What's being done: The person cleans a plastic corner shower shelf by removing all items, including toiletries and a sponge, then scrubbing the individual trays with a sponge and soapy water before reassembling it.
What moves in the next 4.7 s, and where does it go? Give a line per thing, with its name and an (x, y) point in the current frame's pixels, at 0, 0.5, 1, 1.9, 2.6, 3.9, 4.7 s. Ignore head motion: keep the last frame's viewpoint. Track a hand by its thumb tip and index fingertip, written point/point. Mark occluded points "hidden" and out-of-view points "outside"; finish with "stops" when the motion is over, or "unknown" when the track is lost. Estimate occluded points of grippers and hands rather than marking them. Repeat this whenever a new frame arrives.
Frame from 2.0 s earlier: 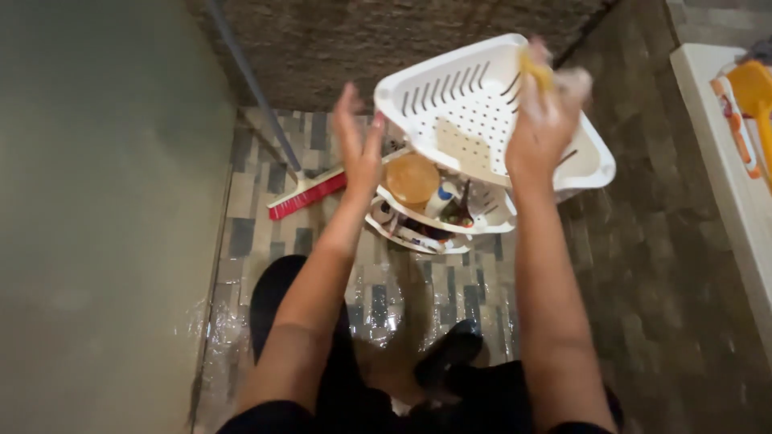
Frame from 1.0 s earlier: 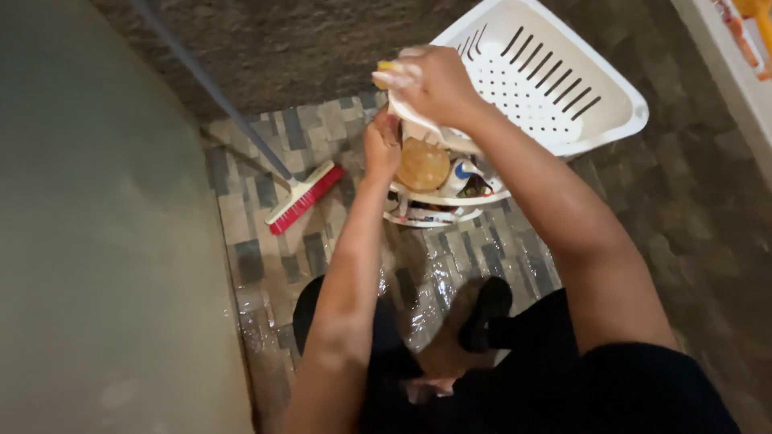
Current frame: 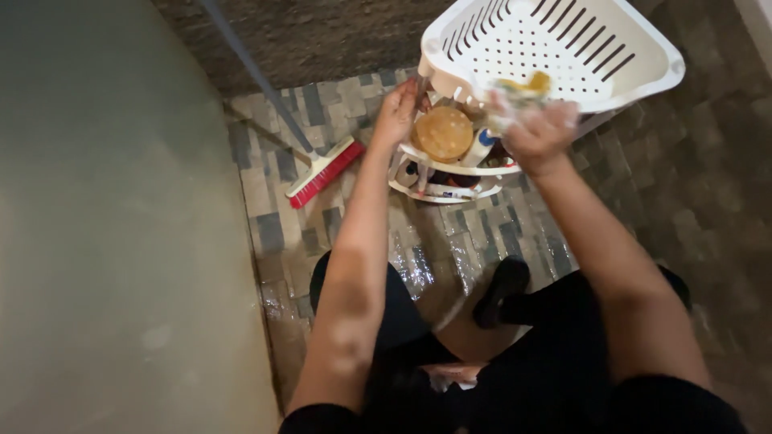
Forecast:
white plastic three-tier corner shelf: (531, 72) (532, 75) (521, 83) (556, 64) (549, 61) (544, 72) (537, 60)
yellow and green sponge: (523, 88) (489, 108) (594, 129) (591, 100) (466, 83) (563, 130) (536, 45)
left hand: (414, 86)/(429, 94) (418, 86)/(433, 80) (403, 83)/(418, 74) (524, 114)/(538, 84) (457, 41)/(455, 55) (453, 46)/(458, 59) (458, 57)/(454, 62)
right hand: (486, 106)/(491, 120) (485, 122)/(481, 113) (562, 146)/(562, 151) (539, 112)/(546, 91) (473, 106)/(476, 75) (576, 118)/(569, 110) (544, 21)/(548, 17)

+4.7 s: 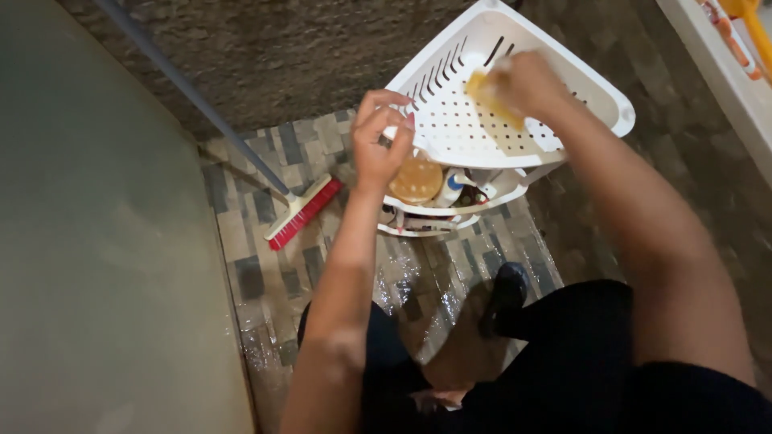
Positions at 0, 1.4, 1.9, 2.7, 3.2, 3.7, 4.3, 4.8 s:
yellow and green sponge: (492, 96) (454, 100) (418, 142) (462, 13) (482, 90) (444, 88) (674, 91) (567, 179)
left hand: (406, 125)/(402, 130) (406, 126)/(402, 130) (404, 127)/(402, 128) (404, 123)/(390, 91) (391, 117)/(386, 83) (387, 117)/(383, 88) (386, 122)/(359, 105) (409, 114)/(363, 84)
right hand: (497, 75)/(501, 70) (461, 118)/(435, 101) (436, 149)/(413, 138) (454, 25)/(459, 11) (480, 75)/(474, 57) (452, 98)/(440, 90) (681, 67)/(677, 67) (570, 149)/(572, 133)

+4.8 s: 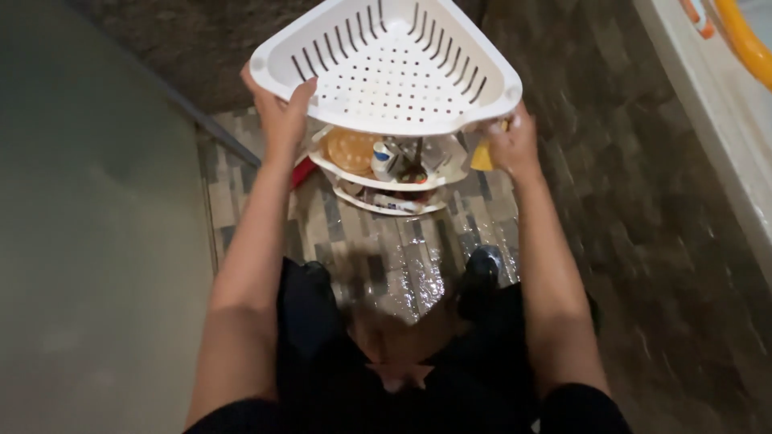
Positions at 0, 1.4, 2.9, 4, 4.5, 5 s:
white plastic three-tier corner shelf: (388, 99) (402, 147) (405, 130) (396, 127) (397, 126) (397, 121)
yellow and green sponge: (486, 151) (474, 117) (399, 206) (453, 51) (432, 90) (433, 101)
left hand: (310, 81)/(262, 52) (420, 173)/(399, 184) (418, 165)/(398, 188) (423, 198)/(429, 127) (415, 204)/(427, 128) (424, 197)/(432, 144)
right hand: (488, 118)/(490, 101) (479, 120)/(489, 107) (398, 201)/(409, 184) (449, 66)/(465, 51) (437, 98)/(440, 83) (442, 107)/(433, 100)

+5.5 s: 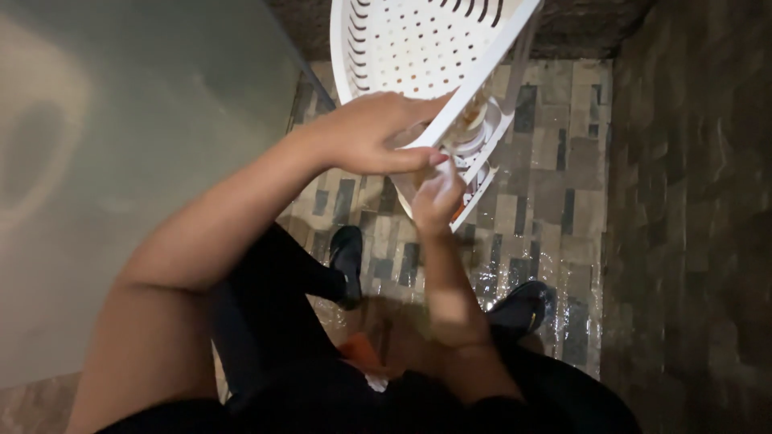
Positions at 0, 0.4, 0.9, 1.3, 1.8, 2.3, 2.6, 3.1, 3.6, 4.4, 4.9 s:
white plastic three-tier corner shelf: (428, 66) (431, 70) (436, 63) (403, 69) (380, 75) (362, 66) (355, 76) (385, 92) (473, 110) (432, 131) (323, 76)
yellow and green sponge: (507, 84) (503, 95) (461, 128) (470, 53) (464, 57) (418, 183) (355, 131) (434, 163) (646, 149) (364, 89) (324, 26)
left hand: (437, 157)/(462, 109) (429, 167)/(459, 113) (422, 169)/(457, 121) (407, 187)/(443, 139) (413, 185)/(438, 127) (382, 189)/(411, 90) (301, 77)/(289, 35) (329, 56)/(324, 24) (370, 94)/(378, 72) (359, 147)/(366, 124) (312, 47)/(333, 13)
right hand: (424, 164)/(450, 143) (499, 87)/(492, 72) (455, 136)/(456, 121) (473, 40)/outside (463, 50)/(485, 4) (409, 178)/(447, 131) (354, 146)/(372, 126) (440, 139)/(450, 155) (650, 155)/(652, 140) (358, 45)/(380, 53) (323, 44)/outside

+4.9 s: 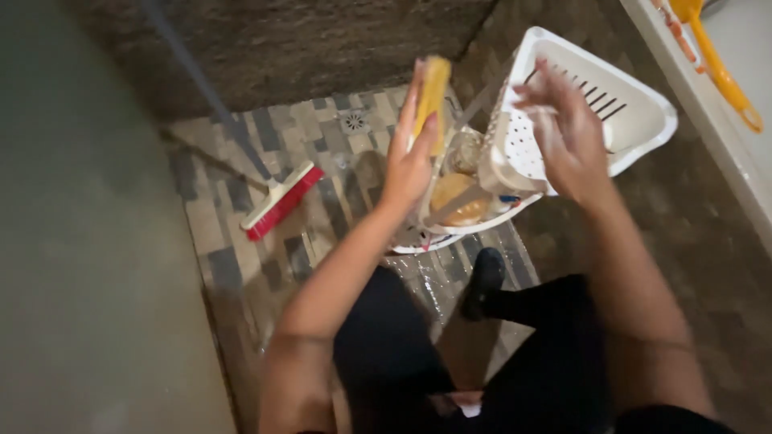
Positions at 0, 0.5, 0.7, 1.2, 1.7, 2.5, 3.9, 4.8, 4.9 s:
white plastic three-tier corner shelf: (531, 147) (525, 134) (522, 135) (515, 127) (513, 130) (508, 129) (557, 141) (549, 142) (551, 146)
yellow and green sponge: (431, 102) (498, 125) (518, 82) (469, 117) (509, 104) (493, 115) (431, 136) (525, 194) (511, 179)
left hand: (435, 122)/(422, 89) (502, 137)/(488, 94) (512, 87)/(509, 54) (453, 136)/(462, 120) (501, 126)/(512, 102) (490, 134)/(493, 125) (429, 170)/(431, 138) (461, 178)/(458, 150) (467, 171)/(468, 144)
right hand: (530, 123)/(531, 71) (535, 219)/(550, 187) (537, 217)/(558, 190) (526, 202)/(553, 185) (526, 197)/(550, 182) (523, 190)/(546, 180) (551, 235)/(567, 208) (519, 217)/(525, 197) (505, 199)/(508, 180)

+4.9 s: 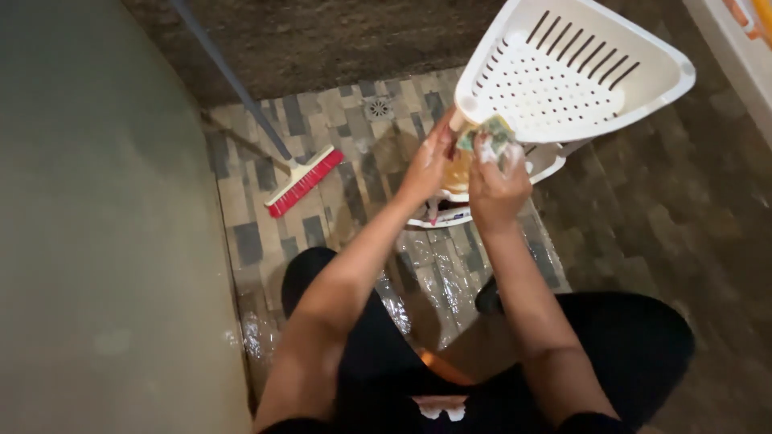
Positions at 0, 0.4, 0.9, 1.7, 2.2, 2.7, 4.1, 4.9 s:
white plastic three-tier corner shelf: (545, 106) (543, 102) (542, 108) (545, 98) (534, 100) (564, 107) (552, 75) (555, 64)
yellow and green sponge: (485, 135) (488, 143) (502, 154) (483, 114) (516, 131) (699, 106) (532, 65) outside
left hand: (447, 131)/(455, 106) (447, 128)/(457, 108) (448, 132)/(458, 112) (442, 125)/(455, 107) (444, 133)/(452, 128) (491, 114)/(468, 67) (511, 153)/(488, 122) (510, 123)/(468, 50)
right hand: (480, 158)/(480, 135) (470, 147)/(468, 142) (491, 171)/(492, 154) (488, 110)/(488, 87) (531, 138)/(529, 119) (681, 114)/(687, 96) (540, 89)/(518, 74) outside

